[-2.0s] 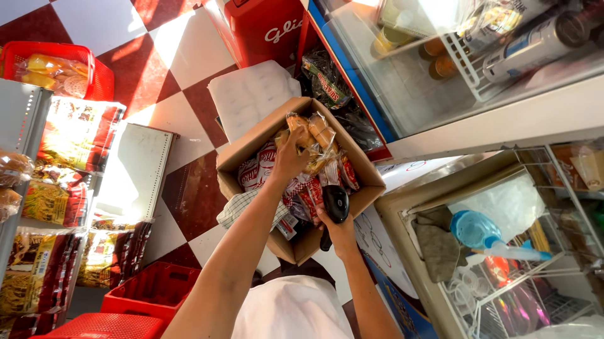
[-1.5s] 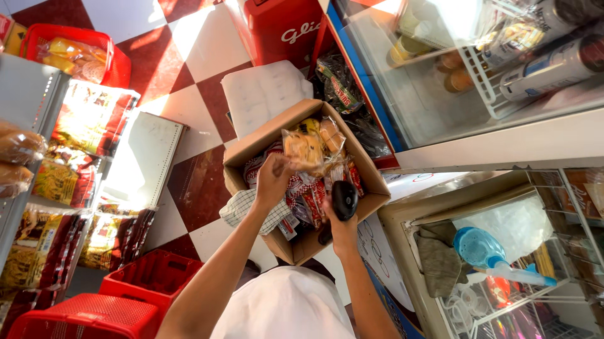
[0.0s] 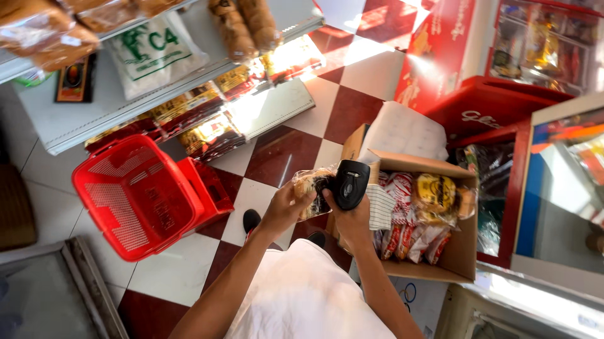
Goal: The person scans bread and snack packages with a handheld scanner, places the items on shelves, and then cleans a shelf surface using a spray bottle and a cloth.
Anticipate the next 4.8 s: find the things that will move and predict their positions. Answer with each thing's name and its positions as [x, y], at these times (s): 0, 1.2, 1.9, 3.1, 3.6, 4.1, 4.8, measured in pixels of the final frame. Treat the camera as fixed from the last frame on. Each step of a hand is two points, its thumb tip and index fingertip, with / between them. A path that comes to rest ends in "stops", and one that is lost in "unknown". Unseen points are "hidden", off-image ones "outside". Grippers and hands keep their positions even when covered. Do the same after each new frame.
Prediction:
black handheld barcode scanner: [350, 185] [223, 151] [210, 168] [253, 98] outside outside outside
wrapped bun with chocolate topping: [312, 191] [178, 156] [166, 140] [205, 102] outside outside outside
left hand: [313, 194]/[316, 182] [181, 166]/[190, 159] [176, 153]/[165, 142] [207, 120]/[188, 94] [239, 10]/outside outside outside
right hand: [325, 193]/[333, 184] [199, 166]/[208, 163] [190, 186]/[201, 181] [233, 106]/[239, 96] [255, 6]/outside outside outside

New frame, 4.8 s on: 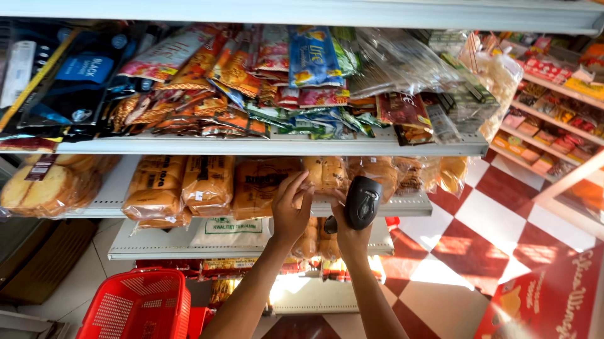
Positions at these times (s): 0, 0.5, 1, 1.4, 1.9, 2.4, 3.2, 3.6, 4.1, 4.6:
black handheld barcode scanner: [361, 202] [344, 188] [352, 208] outside outside outside outside outside outside outside
left hand: [311, 189]/[306, 172] [308, 170]/[306, 166] [297, 194]/[296, 185] outside outside outside outside outside outside outside
right hand: [335, 203]/[346, 192] [324, 192]/[337, 188] [327, 206]/[334, 210] outside outside outside outside outside outside outside

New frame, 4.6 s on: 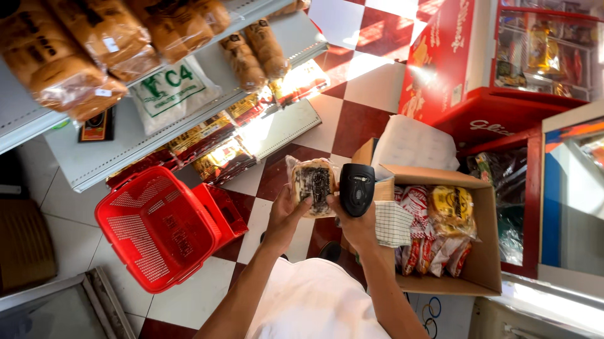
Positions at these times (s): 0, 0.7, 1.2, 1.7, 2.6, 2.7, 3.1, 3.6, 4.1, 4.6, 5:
black handheld barcode scanner: [356, 189] [293, 179] [273, 188] [246, 202] [269, 118] [265, 98] [231, 12] [220, 7] [264, 63] [381, 236] [425, 281]
wrapped bun with chocolate topping: [313, 187] [240, 182] [219, 170] [218, 170] [207, 124] [206, 101] [181, 14] outside outside hidden hidden
left hand: [308, 198]/[306, 182] [236, 191]/[229, 179] [210, 180]/[215, 169] [214, 183]/[218, 173] [218, 145]/[201, 117] [217, 126]/[204, 96] [199, 48]/[172, 14] [183, 9]/outside [230, 78]/[228, 69] [345, 220]/[344, 217] [396, 249]/[408, 235]
right hand: [328, 199]/[335, 196] [265, 196]/[273, 187] [251, 201]/[256, 198] [225, 217]/[234, 215] [245, 128]/[250, 119] [239, 109]/[247, 97] [210, 33]/[212, 19] [203, 24]/[211, 20] [243, 74]/[246, 66] [363, 233]/[368, 227] [409, 276]/[411, 272]

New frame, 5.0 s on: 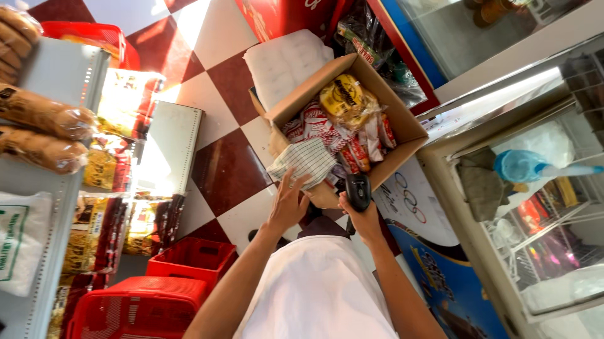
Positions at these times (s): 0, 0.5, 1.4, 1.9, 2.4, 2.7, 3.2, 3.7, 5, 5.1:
black handheld barcode scanner: [358, 192] [375, 133] [380, 100] [377, 118] [338, 138] [293, 160] [234, 195] [201, 219] [143, 302] [141, 302]
yellow BreadMart bread pack: [362, 111] [362, 111] [347, 126] [321, 146] [290, 163] [276, 189] [229, 220] [199, 246] [148, 305] [147, 304]
left hand: [310, 194]/[309, 175] [325, 164]/[324, 157] [358, 128]/[344, 95] [319, 143]/[305, 134] [284, 167]/[264, 160] [245, 200]/[242, 174] [170, 262]/[199, 232] [156, 303]/[124, 304] outside outside
right hand: [342, 200]/[343, 194] [361, 142]/[362, 138] [365, 115]/[367, 107] [364, 128]/[363, 122] [324, 161]/[325, 141] [288, 185]/[283, 169] [227, 229]/[230, 214] [198, 250]/[199, 235] [147, 338]/[143, 316] [144, 338]/[146, 320]

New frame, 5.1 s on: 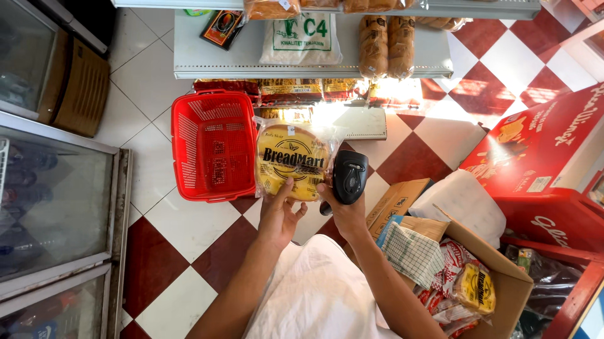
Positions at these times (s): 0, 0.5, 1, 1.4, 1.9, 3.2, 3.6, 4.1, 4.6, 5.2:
black handheld barcode scanner: [349, 177] [331, 178] [294, 180] [287, 166] [319, 128] [248, 19] [267, 21] [269, 28] [248, 10] outside
yellow BreadMart bread pack: [293, 162] [260, 146] [253, 136] [249, 128] [247, 120] [220, 7] [224, 9] [222, 11] outside outside
left hand: [289, 182]/[285, 174] [259, 163]/[266, 158] [253, 153]/[251, 143] [246, 144]/[247, 135] [241, 140]/[240, 128] [188, 33]/[183, 16] [162, 4]/[163, 1] outside outside outside
right hand: [319, 186]/[325, 180] [304, 189]/[311, 182] [271, 200]/[281, 201] [266, 183]/[275, 185] [292, 140]/[296, 127] [217, 23]/[241, 15] [231, 21]/[257, 13] [234, 25]/[257, 15] [214, 6]/outside outside

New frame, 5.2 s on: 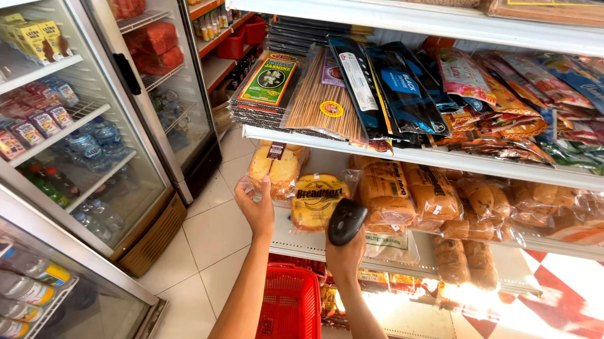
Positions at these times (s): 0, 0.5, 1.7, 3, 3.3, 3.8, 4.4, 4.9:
black handheld barcode scanner: [346, 221] [328, 231] [371, 315] outside outside outside outside outside
left hand: [266, 179]/[248, 178] [262, 182]/[249, 178] [337, 288]/[339, 284] outside outside outside outside outside
right hand: [327, 221]/[338, 221] [316, 242]/[341, 217] [353, 317]/[357, 307] outside outside outside outside outside

